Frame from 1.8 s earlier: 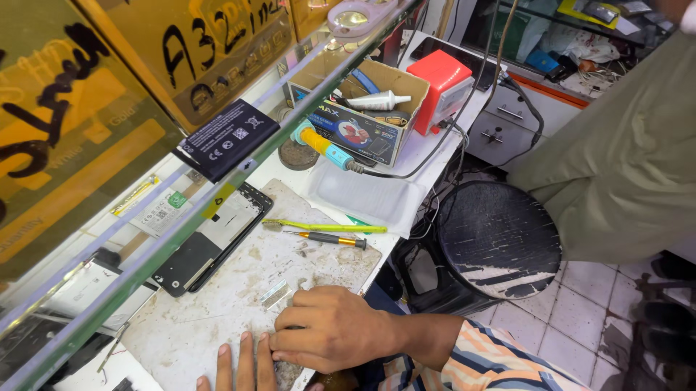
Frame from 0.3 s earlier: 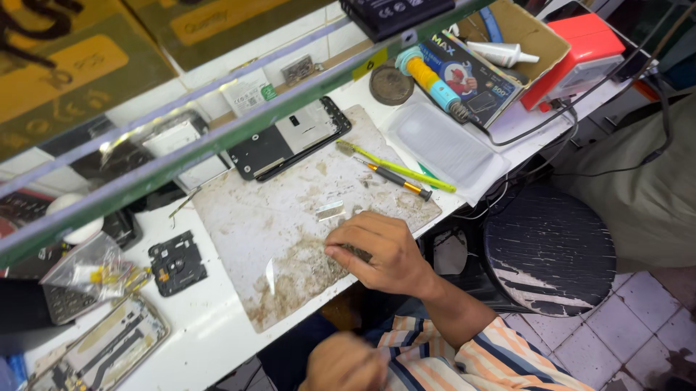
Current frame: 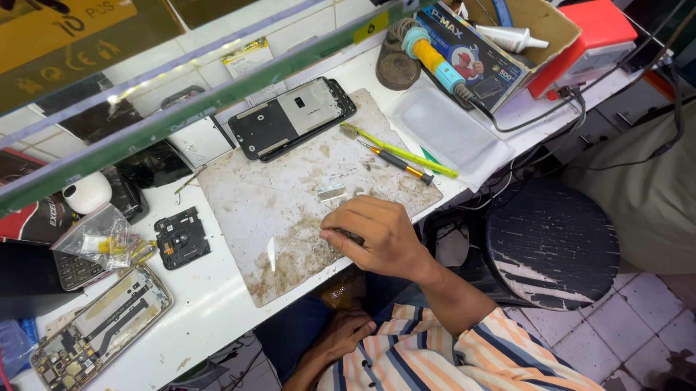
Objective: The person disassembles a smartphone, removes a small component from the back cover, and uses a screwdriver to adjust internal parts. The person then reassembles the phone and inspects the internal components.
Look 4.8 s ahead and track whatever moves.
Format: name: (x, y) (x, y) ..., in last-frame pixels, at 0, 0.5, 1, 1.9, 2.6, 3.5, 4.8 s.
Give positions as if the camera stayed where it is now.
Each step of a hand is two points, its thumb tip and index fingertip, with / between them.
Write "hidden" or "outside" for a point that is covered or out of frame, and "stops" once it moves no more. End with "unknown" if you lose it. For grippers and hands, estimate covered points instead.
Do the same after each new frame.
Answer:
black and silver phone mid-frame: (286, 117) (286, 117) (286, 117) (286, 117) (292, 116) (299, 194) (297, 218)
left hand: (384, 320)/(372, 327) (399, 318)/(377, 339) (404, 312)/(364, 333) (365, 363)/(357, 341) (326, 334)/(307, 314) (296, 207)/(273, 197) (321, 224)/(271, 204)
right hand: (323, 235)/(328, 229) (324, 236)/(329, 231) (327, 235)/(332, 229) (349, 170)/(340, 142) (330, 134)/(308, 69) (333, 231)/(343, 168) (347, 225)/(341, 213)

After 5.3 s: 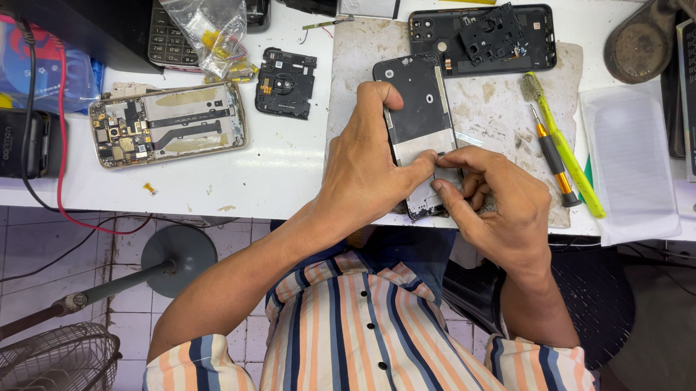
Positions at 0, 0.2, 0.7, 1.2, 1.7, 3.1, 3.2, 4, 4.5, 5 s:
black and silver phone mid-frame: (419, 135) (419, 134) (423, 137) (433, 131) (432, 133) (441, 136) (446, 136) (417, 194) (393, 217) (390, 215)
black phone back cover: (482, 41) (482, 41) (482, 41) (482, 41) (482, 41) (485, 41) (490, 42) (481, 60) stops
left hand: (428, 155)/(394, 102) (429, 154)/(395, 101) (426, 153)/(419, 117) (441, 185)/(442, 163) (439, 180)/(439, 168) (434, 176)/(432, 165) (432, 170)/(430, 146) (416, 191)/(415, 121) (404, 182)/(390, 124) (408, 185)/(406, 171)
right hand: (438, 181)/(452, 153) (436, 182)/(449, 160) (472, 160)/(508, 150) (475, 164)/(512, 156) (471, 175)/(500, 163) (471, 172)/(483, 167) (504, 152)/(509, 151) (484, 139)/(494, 131) (439, 169)/(446, 160) (422, 186)/(433, 175)

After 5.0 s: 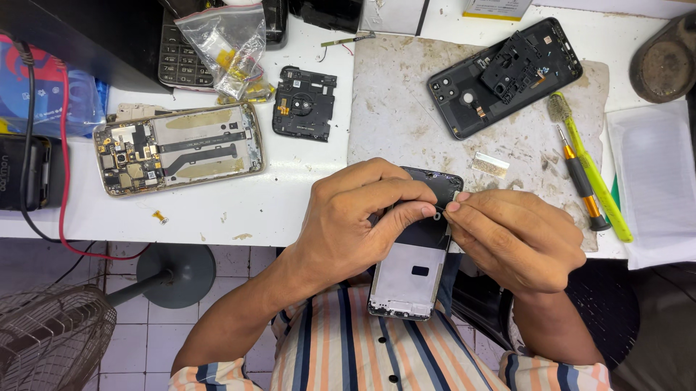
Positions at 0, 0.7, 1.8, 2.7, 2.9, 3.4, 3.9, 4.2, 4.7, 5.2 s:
left hand: (431, 211)/(430, 197) (435, 218)/(432, 203) (415, 196)/(417, 163) (417, 198)/(418, 163) (417, 198)/(418, 163) (417, 199)/(418, 167) (419, 200)/(425, 169) (419, 201)/(423, 171) (419, 200)/(426, 167) (415, 200)/(417, 166)
right hand: (443, 211)/(458, 201) (446, 206)/(462, 197) (451, 180)/(455, 171) (447, 180)/(451, 170) (446, 180)/(450, 170) (443, 180)/(449, 172) (443, 180)/(449, 168) (446, 180)/(448, 169) (449, 183)/(453, 162) (562, 155)/(578, 145)

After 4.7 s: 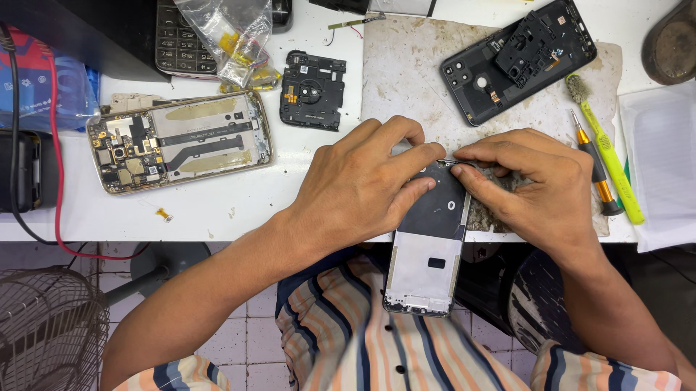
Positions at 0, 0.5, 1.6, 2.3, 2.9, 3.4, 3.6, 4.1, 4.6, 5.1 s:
black and orange screwdriver: (596, 165) (596, 165) (676, 176) (532, 182) (547, 183) (540, 192) (535, 194) stops
right hand: (459, 169)/(464, 147) (575, 137)/(591, 126) (680, 158)/(658, 141) (480, 167)/(488, 151) (487, 158)/(498, 150) (490, 172)/(497, 168) (490, 175)/(499, 174) (491, 183)/(496, 171) (488, 182)/(494, 174) (490, 189)/(493, 181)

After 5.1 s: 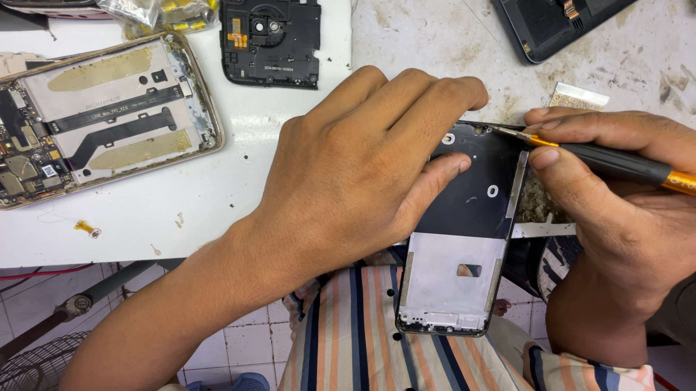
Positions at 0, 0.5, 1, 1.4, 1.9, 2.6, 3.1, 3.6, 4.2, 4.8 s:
black and orange screwdriver: (611, 161) (613, 161) (613, 160) (611, 159) (607, 160) (607, 161) (606, 163) (638, 155) (569, 253) (557, 252)
left hand: (464, 167)/(476, 98) (462, 168)/(477, 96) (464, 167)/(476, 98) (461, 168)/(476, 96) (463, 168)/(478, 96) (464, 168)/(479, 96) (463, 168)/(478, 96) (463, 170)/(443, 124) (468, 177)/(448, 144) (468, 179)/(450, 153)
right hand: (543, 150)/(549, 139) (548, 144)/(562, 128) (546, 143)/(562, 137) (544, 140)/(560, 133) (539, 150)/(551, 139) (537, 148)/(552, 134) (530, 150)/(545, 150) (575, 138)/(596, 126) (524, 192)/(552, 195) (503, 195)/(527, 195)

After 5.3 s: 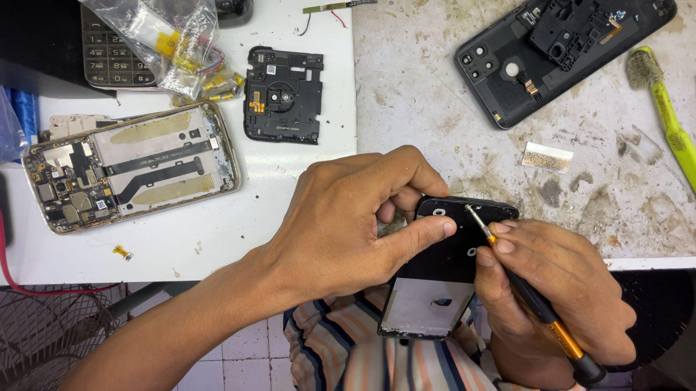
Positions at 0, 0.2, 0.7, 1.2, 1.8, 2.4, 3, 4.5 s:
black and orange screwdriver: (532, 295) (531, 295) (545, 301) (538, 299) (527, 296) (521, 295) (530, 298) (528, 297)
right hand: (479, 242)/(500, 242) (483, 242)/(502, 241) (497, 238)/(523, 242) (490, 237)/(513, 242) (484, 237)/(505, 238) (479, 237)/(500, 241) (488, 237)/(510, 241) (487, 237)/(508, 243)

